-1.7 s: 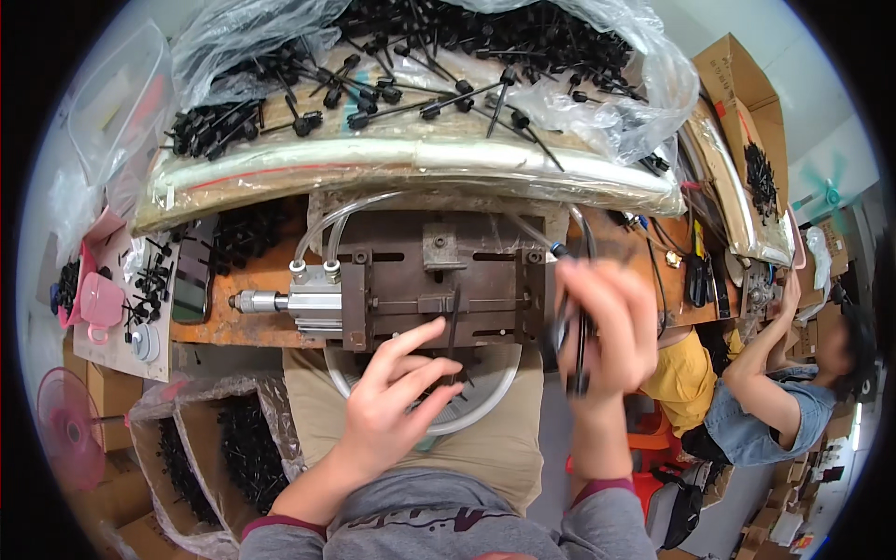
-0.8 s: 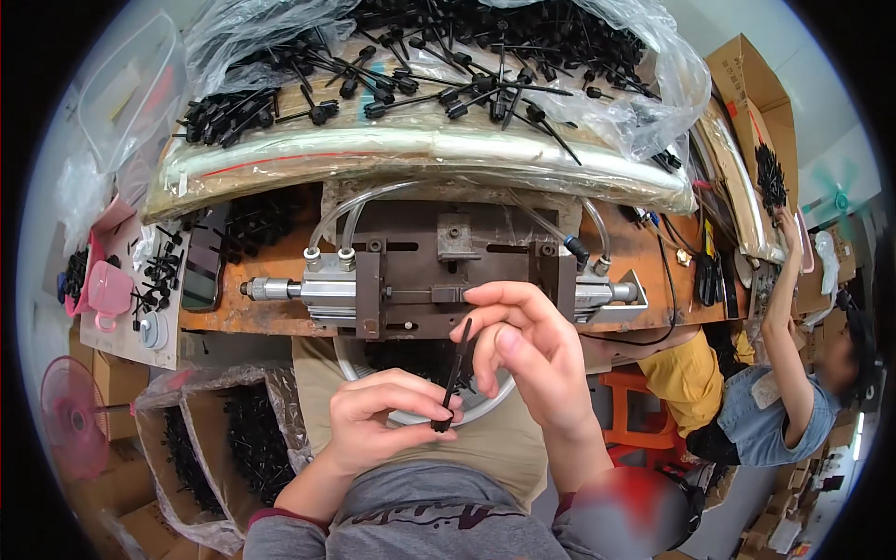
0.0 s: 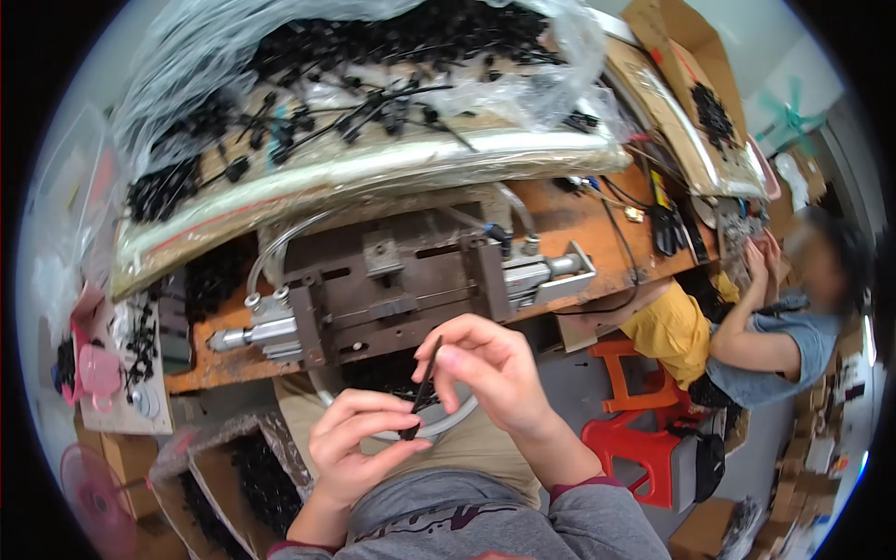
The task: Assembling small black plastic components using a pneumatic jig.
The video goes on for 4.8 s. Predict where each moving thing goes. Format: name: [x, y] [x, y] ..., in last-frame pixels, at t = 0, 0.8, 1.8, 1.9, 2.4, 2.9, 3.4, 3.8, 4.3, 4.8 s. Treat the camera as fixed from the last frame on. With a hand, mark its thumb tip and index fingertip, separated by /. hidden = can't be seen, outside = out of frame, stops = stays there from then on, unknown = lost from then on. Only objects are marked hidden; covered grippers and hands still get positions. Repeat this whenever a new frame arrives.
black plastic stem: [423, 389] [165, 321] hidden hidden hidden hidden hidden hidden hidden hidden
bunch of black plastic stems: hidden hidden hidden [379, 93] [279, 44] [371, 349] [391, 379] [388, 394] [350, 389] [321, 373]
black plastic stem: hidden hidden hidden hidden hidden hidden hidden [432, 330] [398, 305] [400, 300]
left hand: [430, 448]/[409, 419] [216, 362]/[176, 354] [386, 114]/[389, 70] [382, 118]/[391, 87] [296, 44]/[304, 42] [375, 325]/[396, 330] [377, 363]/[408, 374] [376, 370]/[404, 393] [353, 392]/[376, 398] [331, 376]/[360, 389]
right hand: [443, 352]/[423, 351] [472, 392]/[458, 371] [407, 454]/[396, 442] [411, 452]/[401, 441] [410, 439]/[401, 427] [409, 394]/[401, 380] [414, 406]/[398, 386] [427, 378]/[430, 354] [427, 372]/[414, 352] [433, 372]/[416, 346]

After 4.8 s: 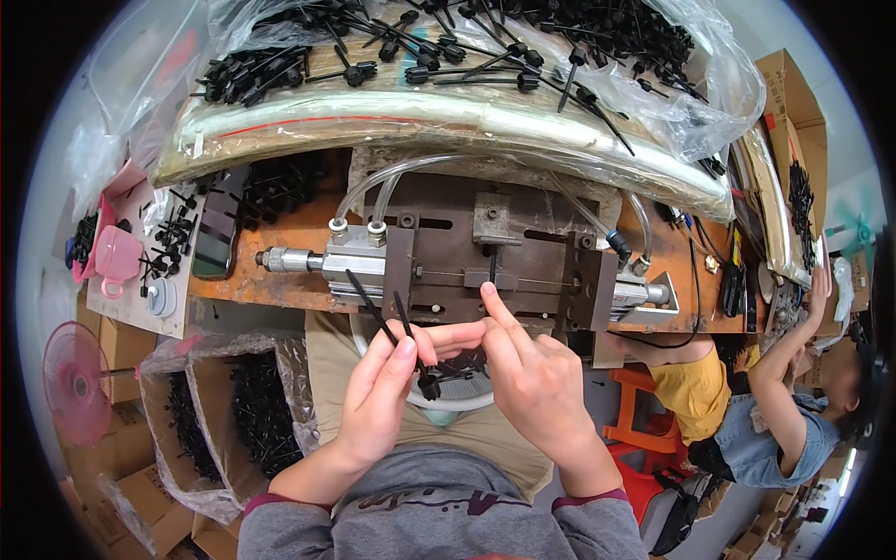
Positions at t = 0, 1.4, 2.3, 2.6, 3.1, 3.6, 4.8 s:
bunch of black plastic stems: [395, 330] [429, 345] [490, 268] [488, 267] [490, 306] hidden hidden
bunch of black plastic stems: hidden hidden [565, 94] [565, 98] [593, 84] [536, 337] [550, 346]
left hand: [407, 337]/[433, 360] [429, 386]/[426, 345] [480, 347]/[486, 325] [480, 345]/[485, 326] [488, 375]/[492, 346] [477, 383]/[477, 343] [484, 459]/[483, 411]
right hand: [500, 358]/[494, 326] [490, 341]/[498, 318] [603, 116]/[590, 98] [604, 119]/[589, 107] [632, 131]/[627, 105] [538, 323]/[540, 299] [542, 336]/[544, 312]

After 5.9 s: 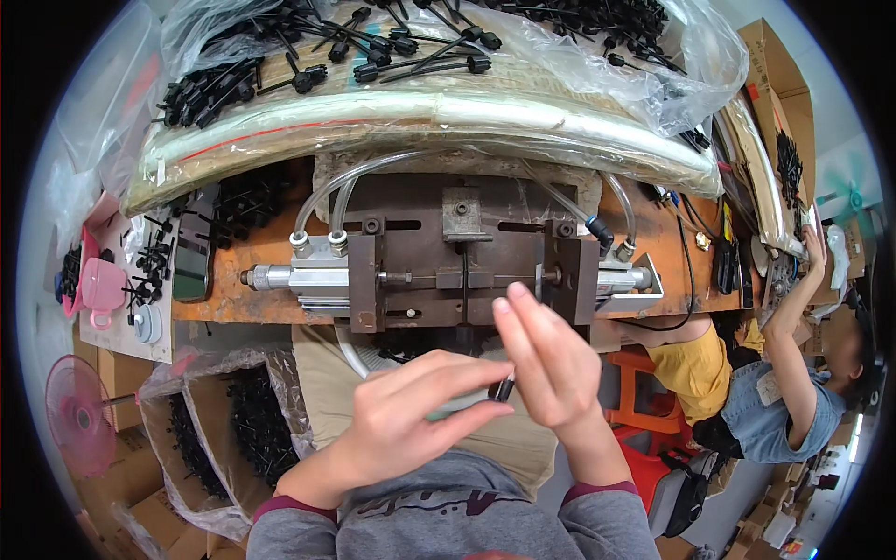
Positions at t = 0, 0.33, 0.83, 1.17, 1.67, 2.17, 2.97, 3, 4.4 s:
bunch of black plastic stems: [510, 375] [540, 356] [584, 324] [498, 315] [472, 271] [470, 307] hidden hidden hidden
black plastic stem: hidden [463, 284] [467, 275] [466, 305] hidden hidden hidden hidden hidden
left hand: [498, 412]/[503, 368] [461, 367]/[468, 342] [464, 350]/[467, 327] [452, 391]/[456, 365] outside/[468, 542] outside outside outside outside
right hand: [513, 334]/[510, 301] [545, 316]/[552, 282] [529, 358]/[568, 326] [498, 356]/[501, 333] [476, 346]/[471, 328] [466, 381]/[469, 358] [521, 546]/[510, 524] [523, 547]/[513, 528] [526, 322]/[530, 292]

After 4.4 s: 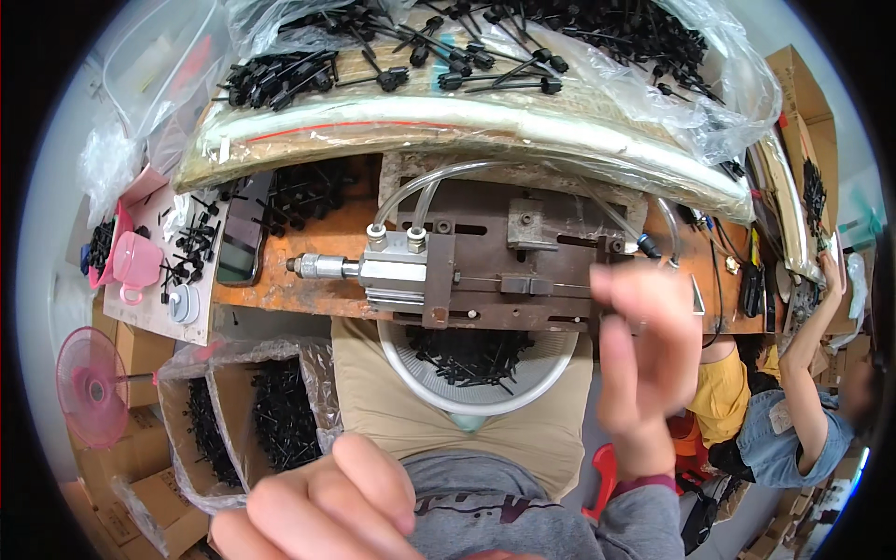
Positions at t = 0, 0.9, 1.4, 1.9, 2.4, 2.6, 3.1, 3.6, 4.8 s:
bunch of black plastic stems: [504, 80] [539, 87] [596, 79] [630, 171] [608, 354] [603, 362] [588, 377] [530, 388] [551, 333]
smartphone: [241, 239] [241, 239] [241, 239] [241, 239] [257, 217] [262, 225] [256, 220] stops
left hand: outside [490, 413]/[480, 387] [498, 408]/[501, 385] [474, 297]/[480, 246] [257, 215]/[228, 199] [273, 212]/[234, 189] [241, 215]/[198, 199] [489, 443]/[515, 400] [519, 387]/[542, 362]
right hand: [600, 319]/[614, 289] [560, 98]/[558, 77] [605, 99]/[615, 94] [619, 208]/[627, 182] [594, 341]/[609, 330] [592, 349]/[601, 338] [582, 362]/[588, 353] [544, 378]/[537, 367] [542, 345]/[530, 342]

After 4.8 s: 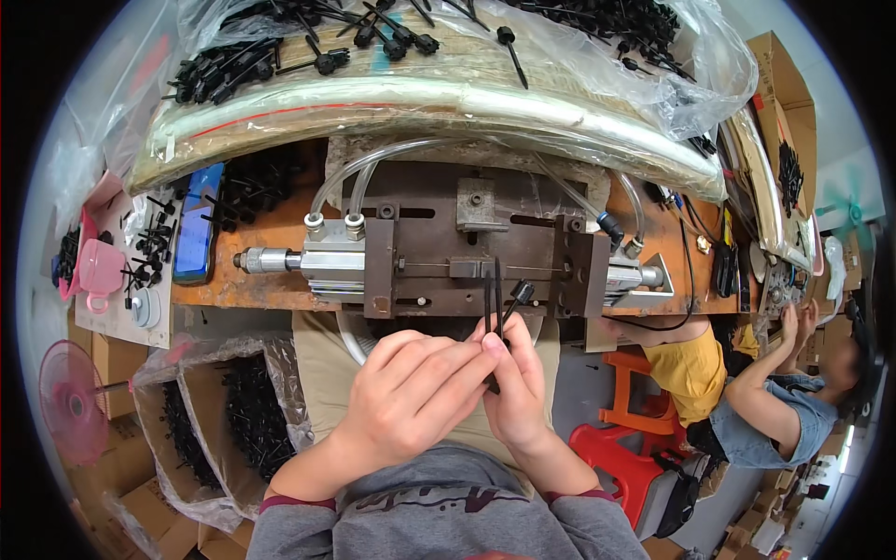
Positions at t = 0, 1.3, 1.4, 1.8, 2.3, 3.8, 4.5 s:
bunch of black plastic stems: [497, 325] [571, 350] [575, 350] [566, 358] [524, 362] [646, 304] [547, 345]
black plastic stem: hidden hidden hidden hidden [471, 372] [476, 258] hidden
left hand: [469, 382]/[489, 356] [476, 341]/[482, 313] [474, 343]/[480, 315] [475, 341]/[486, 308] [456, 373]/[468, 344] [471, 333]/[472, 313] [511, 377]/[507, 334]
right hand: [490, 336]/[478, 333] [564, 351]/[541, 349] [569, 354]/[546, 352] [556, 371]/[530, 367] [520, 377]/[486, 365] [648, 296]/[630, 252] [517, 338]/[506, 302]

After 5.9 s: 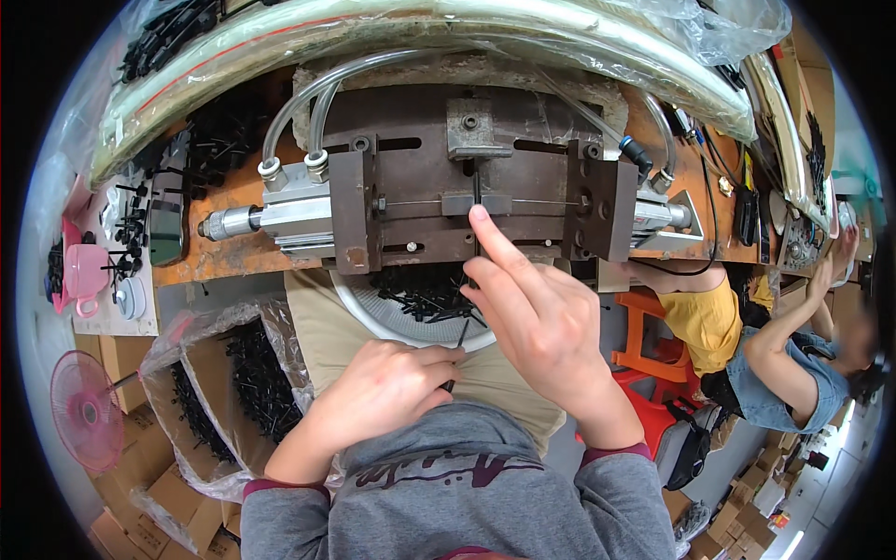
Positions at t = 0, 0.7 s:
bunch of black plastic stems: [456, 357] [516, 227]
left hand: [447, 399]/[452, 376] [418, 338]/[422, 322]
right hand: [491, 295]/[488, 269] [536, 296]/[538, 292]

